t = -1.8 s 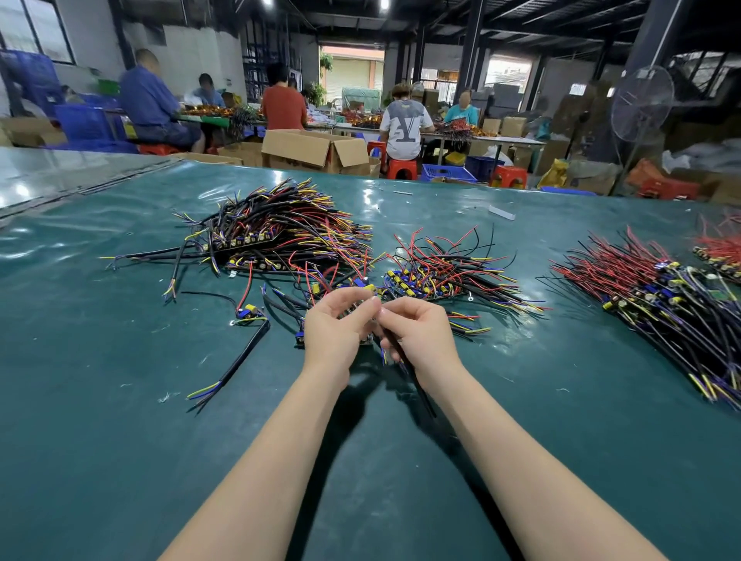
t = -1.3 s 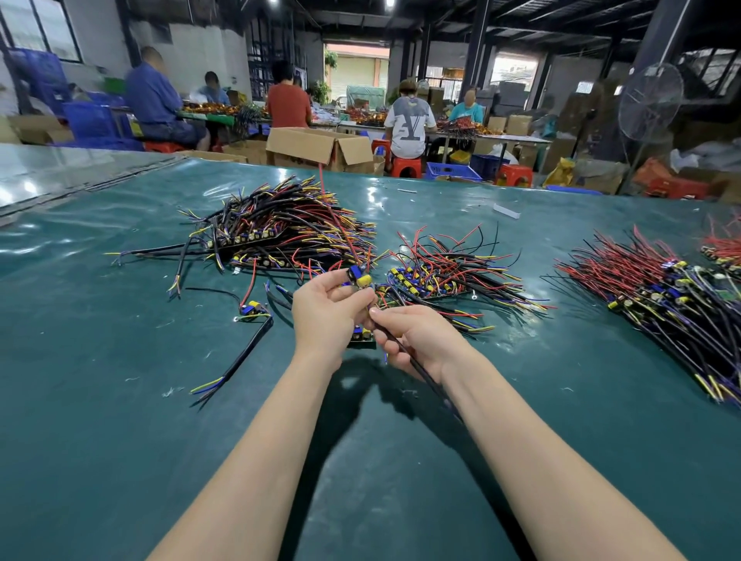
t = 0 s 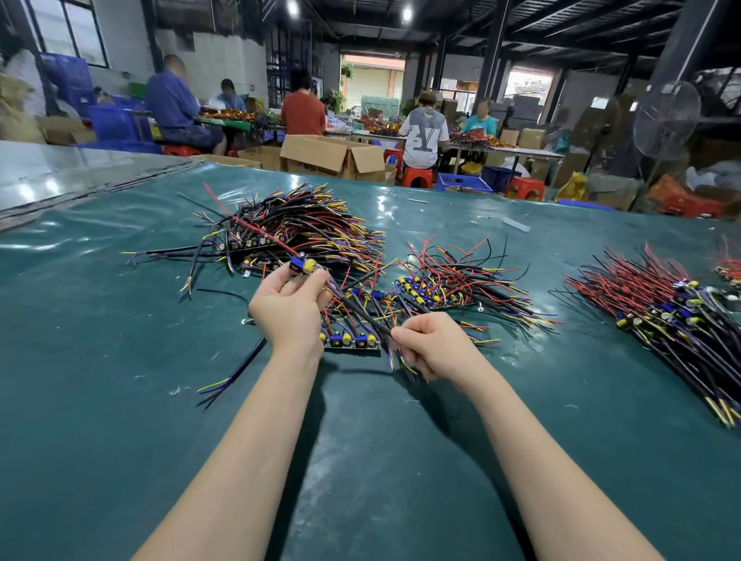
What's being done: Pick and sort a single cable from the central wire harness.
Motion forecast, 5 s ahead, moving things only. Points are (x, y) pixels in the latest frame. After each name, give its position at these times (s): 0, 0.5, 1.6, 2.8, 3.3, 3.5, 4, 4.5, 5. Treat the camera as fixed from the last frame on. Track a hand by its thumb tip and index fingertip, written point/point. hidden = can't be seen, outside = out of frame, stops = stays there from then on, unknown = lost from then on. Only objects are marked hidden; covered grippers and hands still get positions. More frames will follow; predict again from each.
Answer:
black cable with blue-yellow module and red lead: (304, 265) (300, 258) (279, 271) (398, 331) (415, 318) (426, 325) (358, 271) (248, 281) (253, 270)
left hand: (322, 271)/(305, 260) (317, 266)/(296, 255) (299, 273)/(284, 269) (395, 356)/(396, 340) (404, 333)/(409, 343) (412, 334)/(416, 352) (359, 282)/(373, 287) (274, 285)/(279, 282) (281, 277)/(286, 277)
right hand: (395, 330)/(396, 354) (413, 327)/(407, 344) (411, 334)/(413, 338) (398, 316)/(395, 323) (416, 307)/(418, 306) (444, 298)/(453, 296) (474, 282)/(473, 292) (359, 368)/(356, 367) (386, 326)/(405, 353)

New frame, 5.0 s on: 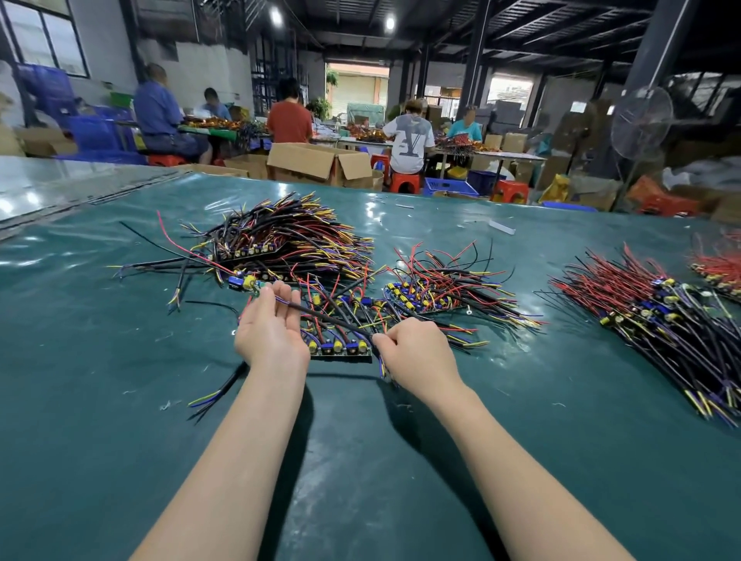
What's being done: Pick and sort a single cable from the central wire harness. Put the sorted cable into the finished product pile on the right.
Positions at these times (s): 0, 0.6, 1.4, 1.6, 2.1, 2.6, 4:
black cable with blue-yellow module and red lead: (243, 282) (363, 289) (592, 298) (584, 337) stops
small bunch of loose cables with modules: (357, 303) (357, 303) (357, 303) (357, 303) (357, 303) (362, 305) (382, 312)
left hand: (271, 288)/(276, 287) (375, 304)/(384, 313) (426, 339)/(432, 333) (430, 343)/(440, 352) (346, 338)/(355, 306) (345, 344)/(327, 313) (314, 341)/(321, 319)
right hand: (377, 332)/(396, 359) (381, 291)/(383, 284) (583, 295)/(587, 288) (579, 330)/(582, 316) (400, 346)/(399, 322) (431, 335)/(427, 337) (456, 308)/(438, 293)

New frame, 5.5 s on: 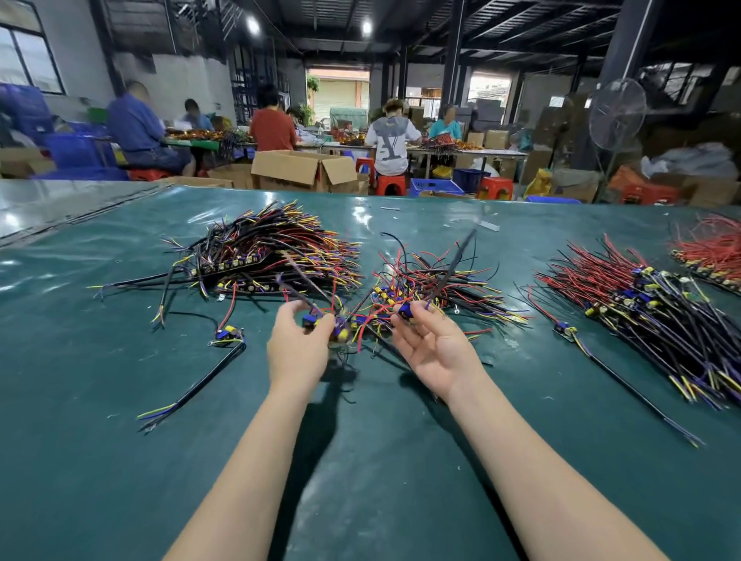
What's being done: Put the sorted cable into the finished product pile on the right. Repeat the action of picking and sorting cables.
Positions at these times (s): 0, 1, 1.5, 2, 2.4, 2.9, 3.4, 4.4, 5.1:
black cable with blue-yellow module and red lead: (408, 311) (376, 325) (375, 336) (374, 342) (380, 348) (377, 361) (377, 360) (373, 361) (370, 355)
strip of joined blue-yellow modules with wires: (326, 326) (298, 333) stops
left hand: (330, 317)/(309, 307) (369, 318)/(387, 329) (373, 356)/(373, 336) (359, 356)/(376, 339) (384, 333)/(389, 336) (380, 342)/(385, 346) (393, 344)/(402, 356) (398, 339)/(403, 355) (380, 333)/(392, 346)
right hand: (405, 306)/(418, 305) (372, 324)/(377, 330) (382, 325)/(383, 340) (384, 330)/(384, 326) (390, 318)/(398, 317) (395, 316)/(391, 307) (395, 318)/(394, 316) (413, 305)/(418, 306) (371, 319)/(365, 326)

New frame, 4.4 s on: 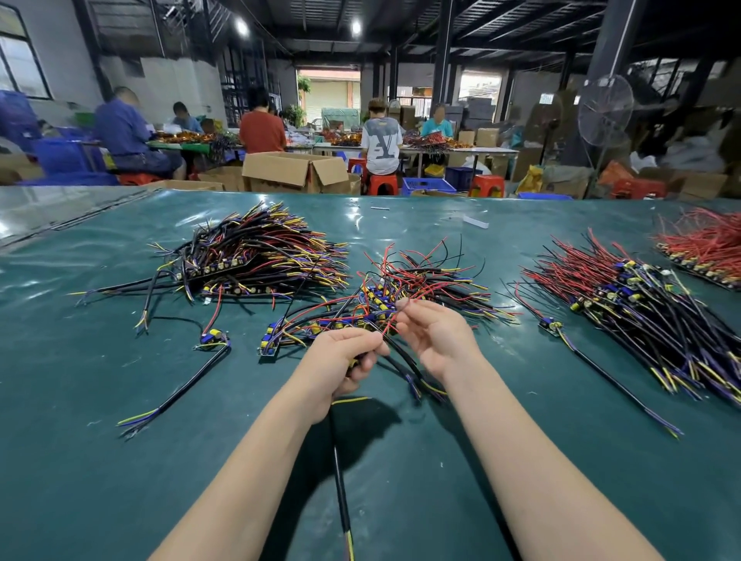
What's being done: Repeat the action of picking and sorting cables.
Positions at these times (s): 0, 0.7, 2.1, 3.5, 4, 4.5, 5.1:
black cable with blue-yellow module and red lead: (357, 361) (353, 354) (373, 368) (325, 352) (320, 350) (301, 353) (295, 354)
left hand: (381, 337)/(386, 353) (363, 333)/(375, 345) (397, 344)/(398, 358) (354, 341)/(355, 351) (349, 338)/(352, 355) (338, 332)/(338, 353) (333, 331)/(326, 355)
right hand: (396, 304)/(401, 304) (355, 318)/(348, 326) (436, 284)/(429, 291) (356, 344)/(356, 351) (350, 347)/(348, 367) (368, 342)/(368, 358) (392, 311)/(401, 335)

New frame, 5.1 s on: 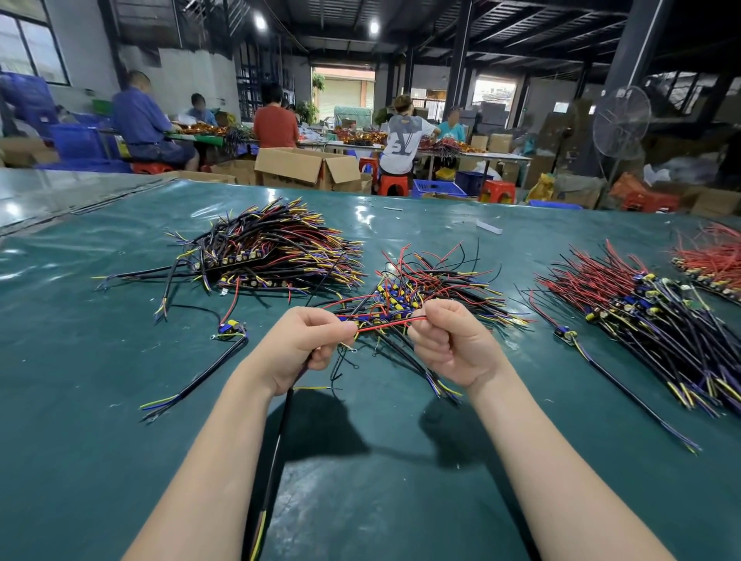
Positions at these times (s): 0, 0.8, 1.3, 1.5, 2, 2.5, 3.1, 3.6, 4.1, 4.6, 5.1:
black cable with blue-yellow module and red lead: (318, 349) (340, 354) (352, 358) (358, 366) (372, 369) (370, 370) (357, 330) (331, 298) (373, 288) (352, 306) (346, 319)
left hand: (354, 329)/(347, 352) (370, 332)/(375, 338) (383, 337)/(389, 344) (389, 348)/(397, 355) (391, 341)/(398, 349) (396, 344)/(404, 349) (367, 341)/(358, 310) (340, 300)/(326, 279) (369, 316)/(362, 308) (365, 333)/(357, 284) (357, 322)/(343, 313)
right hand: (420, 313)/(424, 337) (444, 276)/(431, 295) (409, 301)/(418, 301) (440, 298)/(450, 294) (455, 284)/(443, 294) (404, 312)/(407, 311) (411, 296)/(416, 325) (350, 332)/(354, 359) (368, 320)/(369, 340) (363, 341)/(368, 360) (366, 329)/(371, 340)

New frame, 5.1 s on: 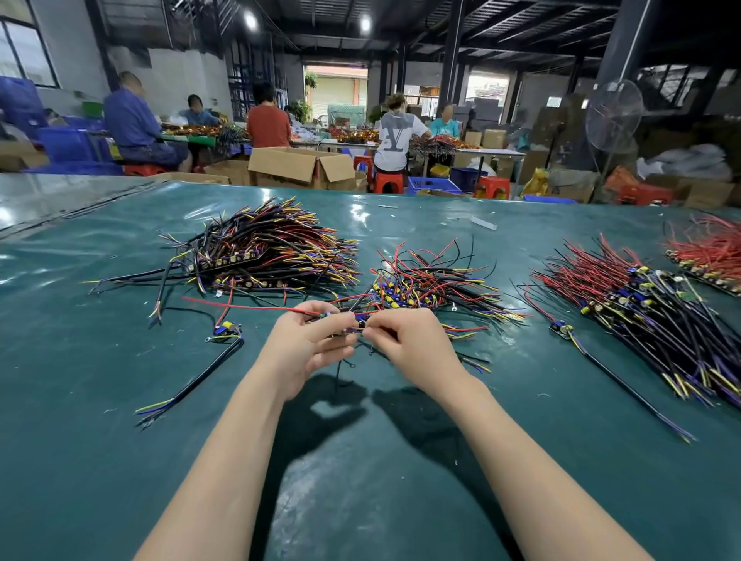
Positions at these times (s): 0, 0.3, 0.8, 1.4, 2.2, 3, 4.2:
black cable with blue-yellow module and red lead: (342, 318) (341, 314) (342, 338) (337, 328) (330, 283) (252, 286) (218, 306)
left hand: (353, 321)/(338, 311) (353, 319)/(353, 312) (362, 327)/(355, 325) (360, 339)/(348, 324) (346, 298)/(362, 309) (263, 283)/(280, 286) (231, 299)/(247, 300)
right hand: (362, 327)/(367, 338) (370, 311)/(370, 325) (367, 319)/(367, 325) (368, 371)/(372, 368) (361, 330)/(357, 345) (332, 341)/(344, 370) (338, 373)/(331, 380)

